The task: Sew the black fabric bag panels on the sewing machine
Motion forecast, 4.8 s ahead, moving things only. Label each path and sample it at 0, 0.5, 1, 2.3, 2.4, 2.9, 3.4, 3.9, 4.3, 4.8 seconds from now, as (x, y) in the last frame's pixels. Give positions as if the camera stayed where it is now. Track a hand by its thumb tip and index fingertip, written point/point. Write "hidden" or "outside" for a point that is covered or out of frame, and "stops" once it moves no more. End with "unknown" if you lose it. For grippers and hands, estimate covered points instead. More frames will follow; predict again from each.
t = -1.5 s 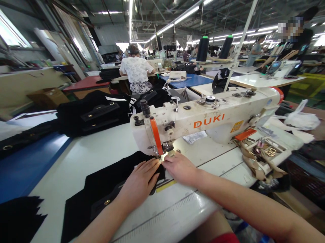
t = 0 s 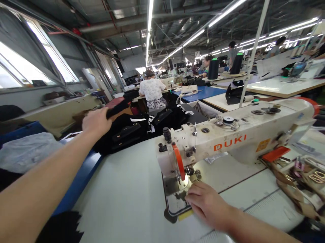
black fabric bag panel: (118, 108) (132, 138) (134, 141) (134, 149) stops
black fabric bag panel: (61, 229) (61, 229) (61, 229) outside outside outside (132, 225) (132, 230) stops
white label strip: hidden hidden hidden hidden hidden hidden hidden (213, 155) (175, 217) (167, 208)
left hand: (111, 120)/(106, 115) (109, 148)/(110, 138) (142, 155)/(142, 146) outside outside outside/(156, 232) (173, 237)/(173, 216) (175, 236)/(175, 210) (178, 215)/(178, 206) (162, 209)/(165, 200)
right hand: (190, 202)/(189, 208) (189, 201)/(189, 209) (189, 200)/(190, 208) (192, 207)/(187, 210) (192, 207)/(187, 210) (196, 197)/(193, 200) (217, 156)/(216, 157) (217, 160)/(214, 162) (181, 218)/(179, 219) (176, 205)/(176, 201)

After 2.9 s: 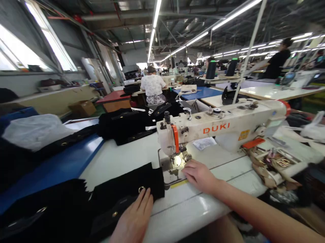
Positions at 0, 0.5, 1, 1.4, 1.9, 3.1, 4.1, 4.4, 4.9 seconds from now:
black fabric bag panel: (124, 201) (133, 188) (134, 187) (133, 189) (133, 189) (132, 190) (132, 189) (133, 189) (138, 181)
white label strip: hidden hidden (203, 143) (168, 184) (161, 179) (165, 171) (167, 171) (163, 172) (164, 164)
left hand: (137, 210)/(151, 197) (165, 200)/(166, 187) (167, 194)/(168, 178) (171, 181)/(171, 178) (158, 178)/(161, 173) (167, 173)/(172, 174) (167, 177)/(172, 175) (170, 182)/(174, 173) (173, 171)/(176, 164)
right hand: (186, 171)/(184, 174) (207, 144)/(207, 146) (206, 146)/(204, 148) (173, 183)/(171, 185) (169, 177)/(170, 174) (174, 192)/(172, 188) (177, 176)/(175, 176) (177, 176)/(176, 176) (179, 166)/(179, 167)

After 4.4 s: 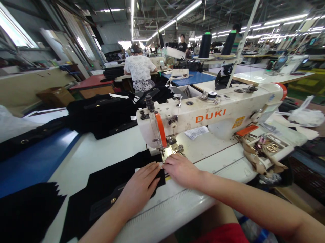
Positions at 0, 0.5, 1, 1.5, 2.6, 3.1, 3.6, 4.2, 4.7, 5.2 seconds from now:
black fabric bag panel: (114, 191) (121, 181) (121, 180) (120, 178) (106, 198) (111, 157) (115, 125) stops
black fabric bag panel: (28, 213) (28, 213) (28, 213) (28, 213) (28, 213) (28, 213) (28, 213) outside outside outside
white label strip: (151, 166) (153, 157) (153, 157) (152, 157) (139, 178) (136, 147) (134, 119) stops
left hand: (158, 178)/(163, 167) (162, 166)/(165, 157) (162, 166)/(164, 157) (161, 166)/(165, 157) (116, 221)/(125, 194) unknown
right hand: (166, 170)/(166, 171) (168, 159)/(169, 160) (168, 160)/(168, 161) (167, 160)/(168, 162) (170, 169)/(169, 173) (170, 168)/(171, 174) (171, 171)/(168, 177) stops

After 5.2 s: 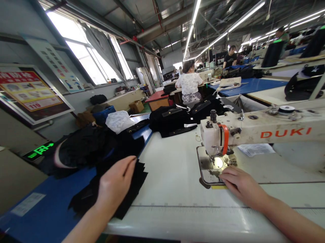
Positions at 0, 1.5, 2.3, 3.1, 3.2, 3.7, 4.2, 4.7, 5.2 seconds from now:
black fabric bag panel: (117, 157) (175, 174) (175, 174) (177, 174) (177, 174) (178, 173) (177, 173) (177, 173) (180, 169)
white label strip: hidden (220, 177) (200, 172) (205, 167) (205, 166) (208, 165) (208, 165) (201, 162) (202, 159)
left hand: (133, 165)/(133, 160) (214, 180)/(213, 175) (200, 172)/(200, 165) (207, 171)/(211, 174) (207, 170)/(212, 173) (210, 171)/(214, 174) (209, 172)/(213, 172) (211, 175)/(215, 167) (212, 170)/(216, 163)
right hand: (223, 178)/(219, 181) (229, 175)/(230, 179) (206, 170)/(208, 171) (218, 190)/(212, 187) (217, 193)/(212, 190) (218, 193)/(212, 188) (217, 178)/(214, 177) (217, 170)/(217, 171) (218, 165)/(218, 167)

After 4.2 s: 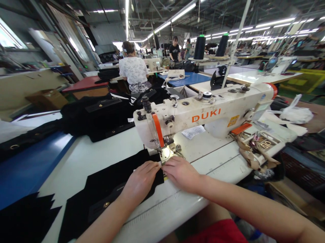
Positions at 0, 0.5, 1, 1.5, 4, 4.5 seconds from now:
black fabric bag panel: (112, 192) (113, 191) (117, 185) (116, 183) (113, 126) (113, 126)
black fabric bag panel: (26, 220) (26, 220) (26, 220) (26, 220) outside outside
white label strip: (155, 164) (148, 162) (149, 159) (149, 159) (132, 117) (132, 117)
left hand: (156, 171)/(161, 169) (158, 173)/(163, 163) (160, 167)/(163, 158) (159, 168)/(162, 158) outside outside
right hand: (164, 174)/(162, 173) (165, 165)/(165, 165) (165, 159)/(167, 161) (165, 162)/(167, 163) (168, 171)/(165, 175) (169, 171)/(165, 174)

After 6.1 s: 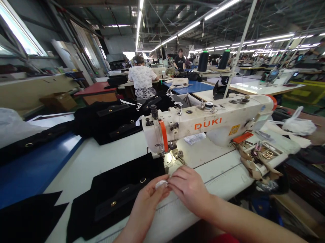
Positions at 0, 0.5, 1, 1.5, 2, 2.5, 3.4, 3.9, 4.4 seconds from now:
black fabric bag panel: (119, 196) (119, 196) (115, 194) (117, 193) (118, 191) (120, 190) (118, 192) (123, 185) (124, 182)
white label strip: (161, 184) (150, 183) (160, 172) (161, 167) (161, 167) (161, 167) (152, 169) (155, 163) (155, 162)
left hand: (168, 182)/(170, 176) (144, 182)/(148, 177) (156, 176)/(161, 175) (158, 172)/(162, 172) (157, 171)/(163, 171) (158, 171)/(163, 171) (162, 181)/(163, 169) (163, 175)/(165, 164) (164, 173)/(166, 162)
right hand: (168, 186)/(167, 188) (158, 175)/(157, 174) (157, 167)/(157, 167) (167, 196)/(163, 191) (166, 194)/(164, 190) (166, 195)/(163, 190) (166, 172)/(167, 172) (168, 166)/(169, 167) (168, 166)/(169, 166)

